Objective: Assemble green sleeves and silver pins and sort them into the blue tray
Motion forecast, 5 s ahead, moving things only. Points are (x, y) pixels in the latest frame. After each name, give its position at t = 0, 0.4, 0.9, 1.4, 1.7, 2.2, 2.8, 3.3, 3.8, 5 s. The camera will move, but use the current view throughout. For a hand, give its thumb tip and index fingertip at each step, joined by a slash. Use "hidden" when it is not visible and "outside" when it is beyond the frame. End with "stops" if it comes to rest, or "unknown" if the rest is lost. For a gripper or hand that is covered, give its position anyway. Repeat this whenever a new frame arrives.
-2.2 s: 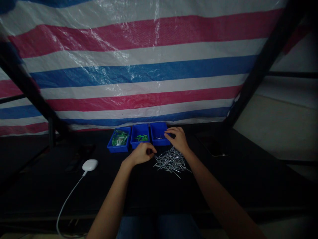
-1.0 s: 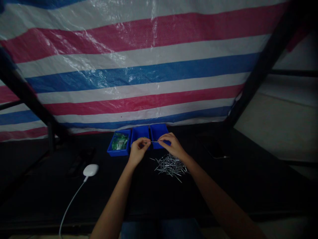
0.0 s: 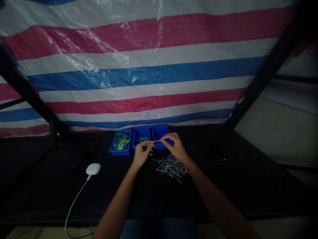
silver pin: (157, 141) (159, 141) (159, 144) (158, 143) (158, 147) (158, 147) (160, 145) (161, 143) (161, 143) (164, 141)
left hand: (154, 144)/(154, 143) (156, 145)/(156, 146) (159, 148)/(159, 148) (155, 144)/(154, 144) (157, 145)/(157, 144) (157, 146)/(158, 146) (162, 149)/(162, 152) (162, 149)/(162, 151) (161, 149)/(162, 150) (163, 159)/(166, 158)
right hand: (163, 140)/(161, 140) (164, 139)/(161, 138) (164, 141)/(159, 138) (162, 145)/(160, 145) (159, 149)/(159, 149) (158, 149)/(159, 150) (161, 146)/(159, 145) (165, 141)/(162, 138) (164, 142)/(162, 141) (169, 140)/(167, 139)

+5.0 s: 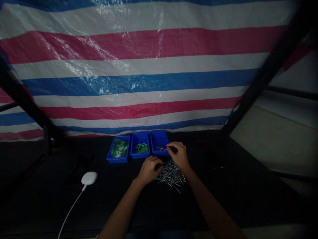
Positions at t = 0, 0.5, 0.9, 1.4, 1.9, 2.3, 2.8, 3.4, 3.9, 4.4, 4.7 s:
silver pin: hidden hidden (163, 158) (159, 152) (162, 154) (162, 152) (159, 151) (155, 156) (156, 155) (158, 153) (157, 151)
left hand: (162, 167)/(164, 166) (161, 164)/(164, 161) (160, 161)/(161, 159) (157, 156)/(156, 154) (162, 161)/(159, 155) (162, 159)/(161, 156) (157, 155)/(157, 155) (155, 153)/(155, 152) (156, 154)/(157, 154) (158, 157)/(158, 153) (157, 156)/(155, 149)
right hand: (168, 148)/(166, 147) (168, 147)/(166, 146) (166, 149)/(164, 141) (164, 151)/(162, 149) (164, 149)/(163, 150) (165, 148)/(164, 149) (164, 150)/(163, 151) (157, 158)/(157, 160) stops

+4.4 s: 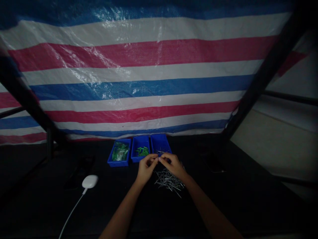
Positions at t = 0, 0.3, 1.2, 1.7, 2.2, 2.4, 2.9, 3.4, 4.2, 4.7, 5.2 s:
silver pin: hidden hidden hidden hidden hidden hidden (157, 173) (157, 171) (158, 159) stops
left hand: (158, 160)/(158, 156) (158, 160)/(156, 152) (157, 159)/(158, 157) (160, 162)/(162, 161) (161, 164)/(163, 163) (159, 166)/(161, 164) (153, 171)/(158, 171) (152, 171)/(154, 173) (158, 161)/(158, 160) (158, 161)/(157, 159) (156, 158)/(157, 158)
right hand: (160, 159)/(161, 163) (158, 160)/(159, 164) (161, 157)/(161, 158) (167, 152)/(168, 154) (167, 152)/(167, 152) (168, 151)/(168, 151) (170, 150)/(169, 150) (171, 150)/(170, 150) (160, 160)/(158, 159) (160, 160)/(159, 159) (159, 161)/(159, 163)

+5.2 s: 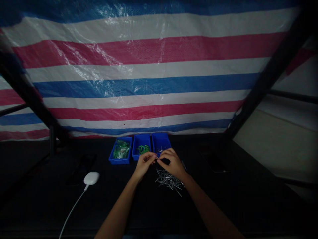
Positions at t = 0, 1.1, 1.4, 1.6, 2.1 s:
left hand: (157, 156)/(157, 157) (160, 160)/(160, 160) stops
right hand: (159, 160)/(159, 161) (163, 156)/(159, 153) stops

